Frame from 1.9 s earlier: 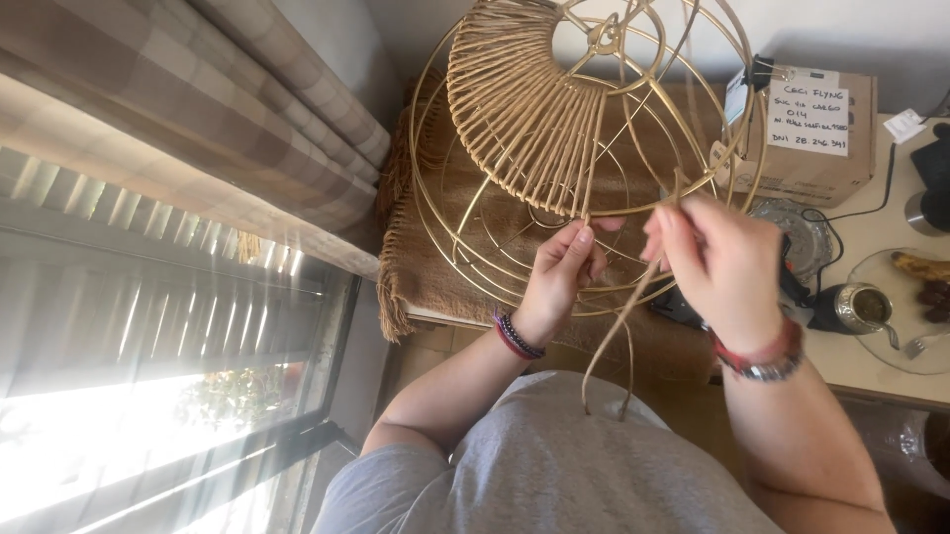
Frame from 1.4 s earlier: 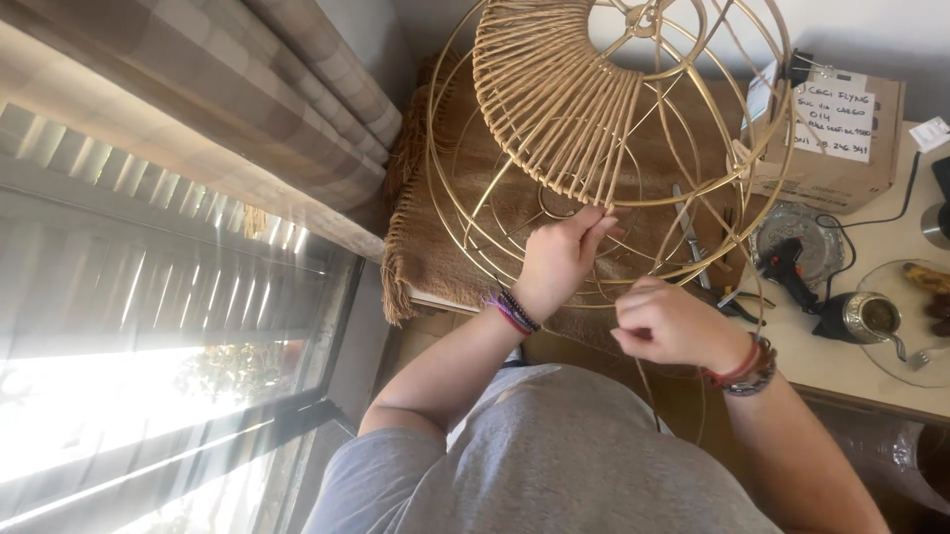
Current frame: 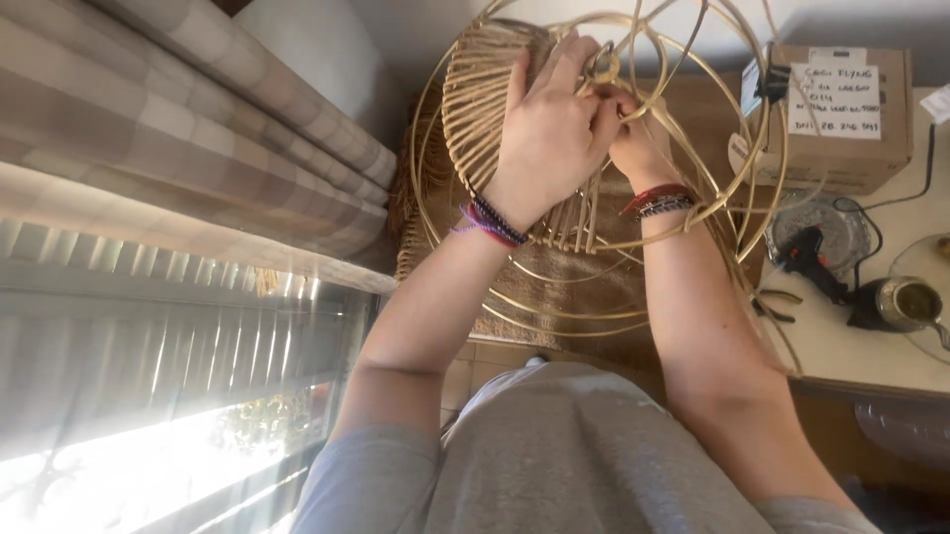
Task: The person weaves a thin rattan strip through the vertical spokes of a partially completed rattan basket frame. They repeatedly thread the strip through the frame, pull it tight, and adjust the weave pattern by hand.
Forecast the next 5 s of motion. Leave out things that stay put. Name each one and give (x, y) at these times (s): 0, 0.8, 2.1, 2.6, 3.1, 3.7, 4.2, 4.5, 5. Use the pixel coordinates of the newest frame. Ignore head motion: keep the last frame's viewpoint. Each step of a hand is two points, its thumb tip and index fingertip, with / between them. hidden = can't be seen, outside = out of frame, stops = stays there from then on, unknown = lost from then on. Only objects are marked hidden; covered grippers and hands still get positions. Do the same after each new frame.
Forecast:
gold wire basket frame with rattan weave: (609, 133) (603, 116) (594, 142) (597, 143) (606, 120) (613, 110) (609, 119) (615, 134) (613, 125)
thin rattan strip: (661, 119) (669, 133) (600, 239) (634, 217) (699, 167) (691, 183) (698, 172) (699, 148) (709, 196)
black binder clip: (773, 82) (773, 82) (773, 82) (773, 82) (773, 82) (789, 68) (603, 260) (605, 248) (615, 237)
left hand: (609, 98)/(595, 118) (623, 82)/(607, 102) (576, 284)/(598, 280) (618, 237)/(598, 262) (599, 239)/(600, 252) (616, 230)/(610, 217) (597, 263)/(585, 273) (584, 278)/(579, 269) (603, 265)/(594, 260)
right hand: (593, 97)/(587, 98) (601, 254)/(610, 234) (620, 234)/(643, 232) (645, 237)/(643, 220) (717, 216)/(711, 211) (817, 65)/(789, 92) (619, 291)/(607, 274) (615, 269)/(611, 266) (626, 252)/(616, 258)

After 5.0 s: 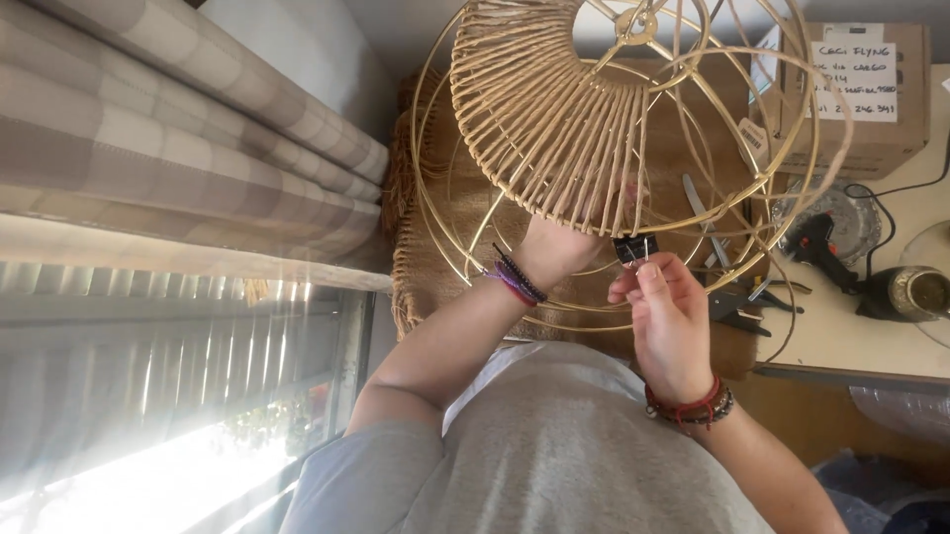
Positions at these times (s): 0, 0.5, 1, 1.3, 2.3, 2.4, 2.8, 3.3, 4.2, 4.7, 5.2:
gold wire basket frame with rattan weave: (626, 119) (615, 118) (606, 119) (607, 109) (617, 113) (619, 106) (624, 101) (626, 107) (595, 122) (600, 133) (597, 144)
thin rattan strip: (727, 193) (717, 189) (709, 191) (704, 181) (704, 181) (704, 181) (704, 181) (704, 181) (674, 255) (641, 271) (731, 293)
black binder clip: (635, 248) (621, 233) (609, 231) (609, 224) (569, 221) stops
left hand: (612, 266)/(603, 260) (622, 250)/(608, 250) (619, 250)/(617, 241) (605, 284)/(589, 274) (537, 156)/(516, 132) (536, 146)/(517, 131) (536, 134)/(518, 120) (578, 136)/(548, 105) (539, 136)/(526, 96) (665, 17)/(644, 23) (735, 300)/(773, 305)
right hand: (648, 264)/(636, 270) (635, 249)/(623, 254) (624, 246)/(615, 255) (628, 243)/(617, 250) (592, 291)/(600, 282) (596, 288)/(600, 280) (595, 291)/(599, 277) (586, 317)/(617, 310) (675, 310)/(703, 281) (650, 333)/(659, 312) outside

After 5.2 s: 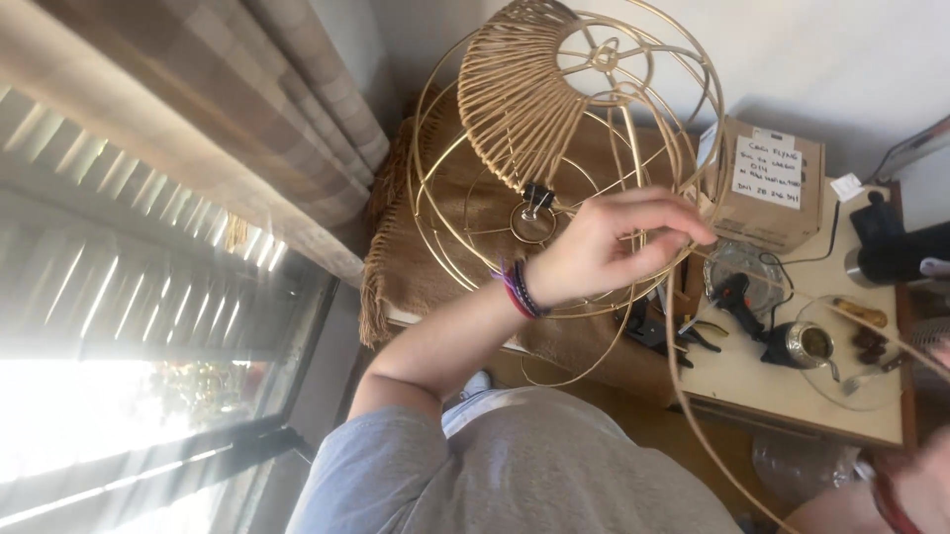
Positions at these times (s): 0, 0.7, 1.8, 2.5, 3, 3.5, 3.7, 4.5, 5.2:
thin rattan strip: (672, 282) (653, 275) (645, 291) (672, 306) (676, 350) (663, 338) (631, 231) (606, 227) (626, 260)
left hand: (681, 239)/(706, 239) (646, 302)/(658, 305) (648, 342)/(665, 262) (594, 368)/(588, 370) (555, 375)/(563, 373) (566, 344)/(579, 350) (629, 233)/(624, 209) (606, 203)/(608, 201) (595, 292)/(597, 287)
right hand: (902, 386)/(940, 365) (682, 272)/(642, 243) (640, 254)/(633, 270) (855, 151)/(837, 129) (886, 230)/(853, 197) (757, 277)/(733, 295) (636, 351)/(611, 344) (609, 283)/(605, 258) (761, 146)/(719, 148)

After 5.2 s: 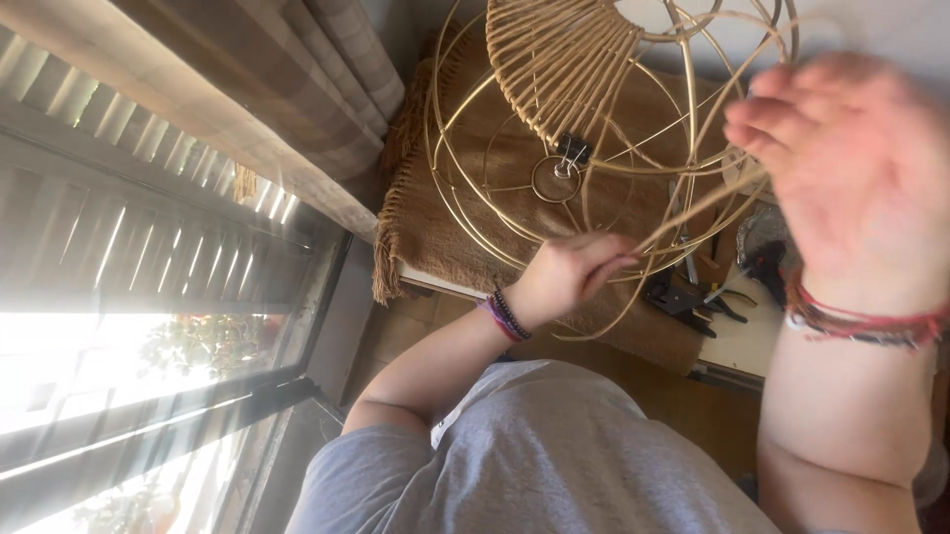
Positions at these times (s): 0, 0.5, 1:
thin rattan strip: (668, 225) (620, 239) (660, 327)
left hand: (629, 260)/(630, 254) (604, 222)/(656, 260) (622, 357)/(625, 373)
right hand: (871, 92)/(811, 95) (669, 244)/(613, 265) (747, 156)/(615, 186)

